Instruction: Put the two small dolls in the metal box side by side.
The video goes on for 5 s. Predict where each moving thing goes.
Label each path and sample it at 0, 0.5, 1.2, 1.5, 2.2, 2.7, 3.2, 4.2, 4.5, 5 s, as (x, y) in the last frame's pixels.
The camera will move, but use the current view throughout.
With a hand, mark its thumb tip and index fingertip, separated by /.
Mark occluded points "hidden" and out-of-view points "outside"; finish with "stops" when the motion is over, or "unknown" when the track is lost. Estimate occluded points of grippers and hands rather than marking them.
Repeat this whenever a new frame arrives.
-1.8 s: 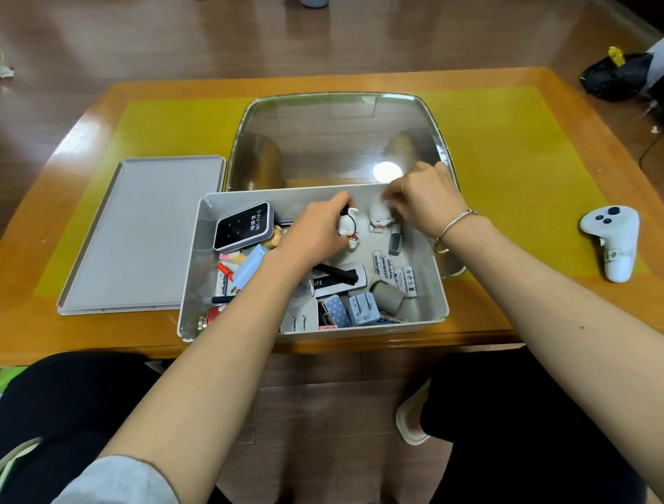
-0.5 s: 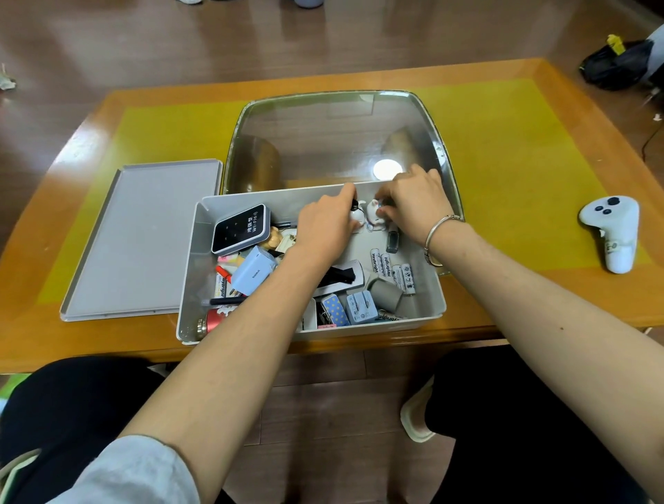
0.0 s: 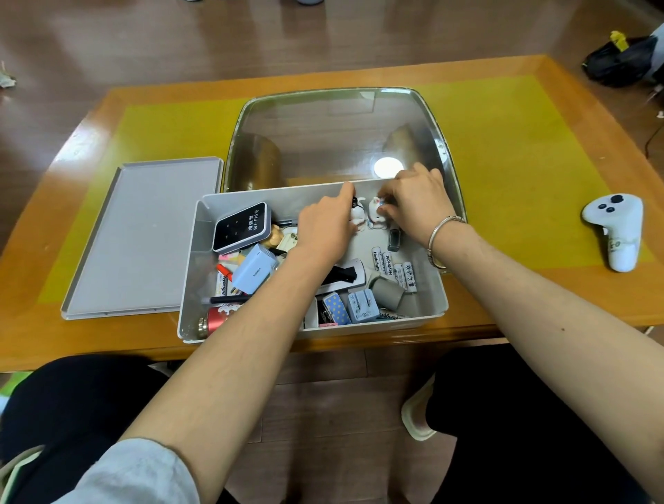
left hand: (355, 219)/(344, 197) (336, 216)/(349, 194) (388, 256)/(397, 234) (391, 257)/(394, 227) (391, 255)/(395, 225) (390, 254)/(403, 227) (379, 251)/(382, 232) (382, 259)/(378, 233) (377, 232)/(368, 224) (347, 207)/(337, 193)
right hand: (380, 201)/(382, 191) (389, 199)/(391, 183) (410, 199)/(408, 177) (410, 199)/(407, 177) (410, 198)/(407, 176) (402, 196)/(396, 183) (389, 197)/(388, 189) (397, 187)/(390, 187) (389, 196)/(392, 192) (394, 194)/(389, 190)

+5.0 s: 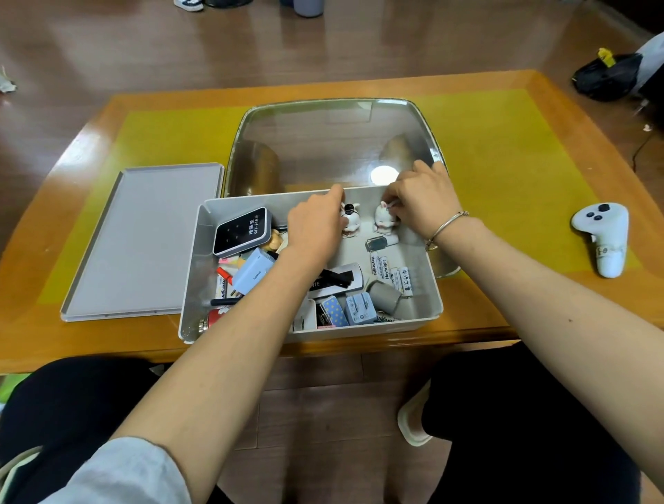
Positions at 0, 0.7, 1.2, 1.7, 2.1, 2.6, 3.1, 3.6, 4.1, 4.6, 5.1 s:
white rabbit doll with black hat: (350, 219) (366, 217) stops
left hand: (345, 213)/(335, 198) (352, 213)/(357, 202) (350, 213)/(356, 204) (356, 214)/(354, 202) (360, 214)/(355, 202) (360, 214)/(352, 201) (389, 238)/(384, 237) (395, 264)/(384, 249) (398, 265)/(387, 249) (399, 267)/(389, 248) (403, 269)/(387, 251)
right hand: (391, 200)/(387, 196) (390, 210)/(384, 198) (392, 202)/(382, 197) (388, 211)/(386, 202) (390, 206)/(387, 199) (387, 213)/(388, 198) (386, 209)/(388, 195) (383, 206)/(384, 197) (373, 208)/(374, 193) (360, 214)/(367, 201) (383, 204)/(388, 194)

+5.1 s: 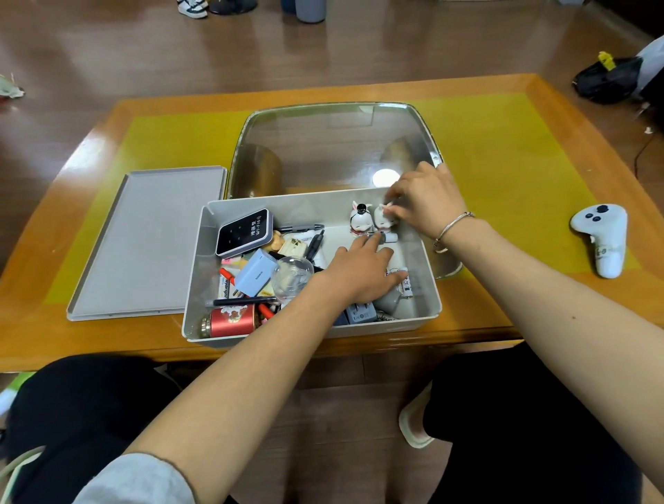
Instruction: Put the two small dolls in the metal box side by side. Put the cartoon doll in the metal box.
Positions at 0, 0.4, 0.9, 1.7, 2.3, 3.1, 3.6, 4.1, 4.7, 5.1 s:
orange and blue cartoon doll: (275, 241) (275, 241) (275, 241) (275, 241) (275, 241) (275, 241) (269, 242) (264, 242) (295, 225) (371, 200)
small black and silver mobile phone: (244, 233) (244, 233) (244, 233) (244, 233) (244, 233) (241, 234) (228, 233) (218, 232) (216, 244) (216, 244)
left hand: (402, 269)/(387, 251) (347, 230)/(347, 208) (351, 243)/(348, 221) (370, 257)/(377, 245) (373, 254)/(378, 238) (230, 270)/(219, 225) (221, 271)/(227, 224) (222, 269)/(225, 224) (215, 272)/(222, 229) (264, 234)/(272, 209)
right hand: (383, 206)/(388, 195) (387, 206)/(388, 196) (389, 205)/(388, 196) (391, 204)/(391, 198) (397, 203)/(394, 195) (274, 250)/(278, 228) (263, 247)/(260, 239) (265, 249)/(261, 244) (314, 226)/(307, 200) (386, 210)/(390, 183)

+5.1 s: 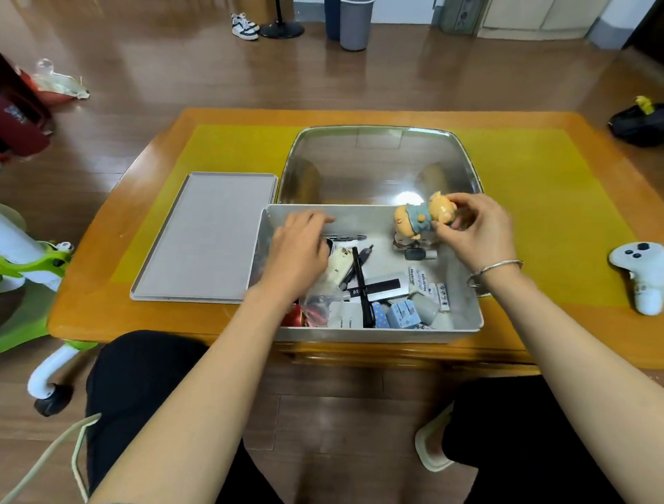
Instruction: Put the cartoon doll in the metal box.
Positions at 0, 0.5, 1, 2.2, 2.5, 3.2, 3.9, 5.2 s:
orange and blue cartoon doll: (422, 216) (428, 220) (423, 221) (418, 226) (417, 227) (417, 226) (373, 231) (371, 242)
long black pen: (362, 286) (358, 290) (297, 302) stops
left hand: (321, 237)/(329, 215) (347, 245)/(350, 234) (327, 240)/(341, 222) (354, 261)/(357, 232) (358, 259)/(355, 228) (350, 254)/(354, 232) (359, 266)/(341, 246) (367, 266)/(369, 241)
right hand: (435, 227)/(441, 202) (437, 228)/(448, 208) (432, 230)/(443, 208) (428, 234)/(439, 211) (428, 235)/(436, 212) (427, 235)/(433, 212) (389, 231)/(397, 229) (382, 269)/(372, 253)

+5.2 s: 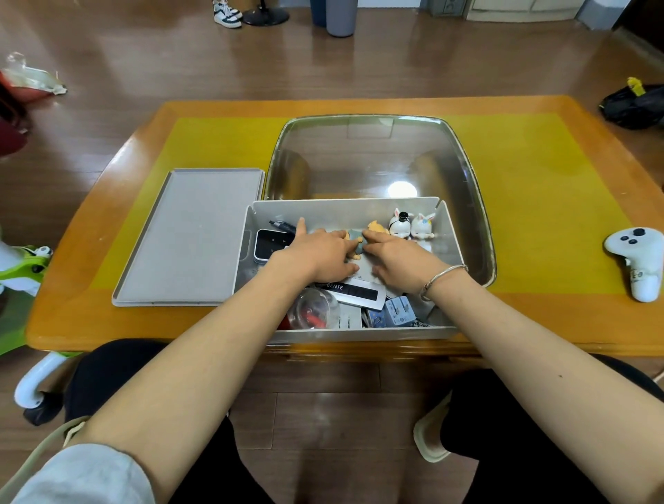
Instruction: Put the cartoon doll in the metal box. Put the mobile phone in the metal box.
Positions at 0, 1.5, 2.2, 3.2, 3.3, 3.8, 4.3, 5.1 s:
small black and silver mobile phone: (272, 244) (272, 244) (272, 244) (255, 249) (251, 247) (245, 224) (389, 231) (442, 259)
white and black stapler: (352, 292) (352, 292) (352, 292) (352, 292) (352, 292) (352, 292) (352, 292) (324, 246)
left hand: (358, 263)/(359, 236) (353, 246)/(350, 227) (343, 230)/(346, 215) (244, 269)/(235, 243) (244, 267)/(236, 246) (244, 268)/(237, 252) (256, 267)/(240, 232) (300, 242)/(328, 230)
right hand: (374, 265)/(362, 248) (422, 225)/(426, 212) (426, 220)/(424, 204) (265, 250)/(272, 235) (263, 260)/(271, 239) (254, 242)/(261, 203) (401, 199)/(411, 194) (445, 228)/(448, 218)

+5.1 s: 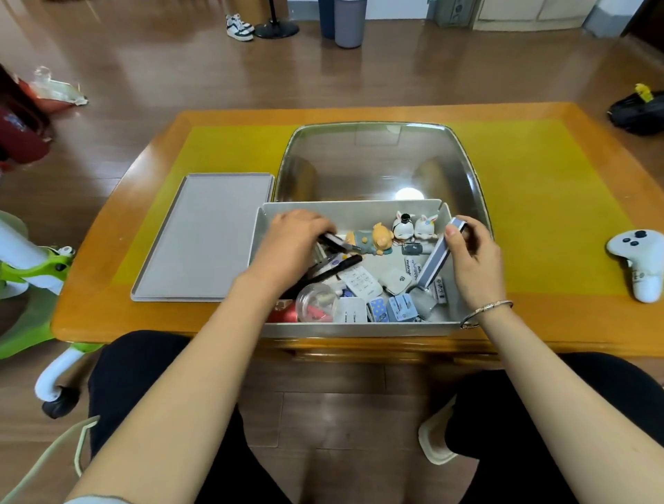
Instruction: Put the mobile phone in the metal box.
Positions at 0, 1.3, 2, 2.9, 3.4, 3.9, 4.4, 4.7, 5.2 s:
small black and silver mobile phone: (440, 254) (449, 254) (465, 252) stops
light blue plug adapter: (402, 308) (423, 309) (382, 258) (275, 279) stops
grey cylindrical piece: (423, 301) (429, 296) (384, 231) (315, 250) stops
bunch of white batteries: (423, 277) (423, 277) (423, 277) (423, 277) (425, 285) hidden hidden hidden (280, 263)
white and black stapler: (330, 244) (282, 238) stops
left hand: (308, 241)/(334, 230) (414, 324)/(417, 278) (372, 272)/(382, 218) (374, 250)/(407, 238) (407, 286)/(431, 277) (406, 300)/(413, 269) (392, 265)/(405, 262) (312, 224)/(312, 218) (396, 248)/(399, 235)
right hand: (446, 228)/(449, 219) (454, 227)/(459, 218) (475, 226)/(474, 212) stops

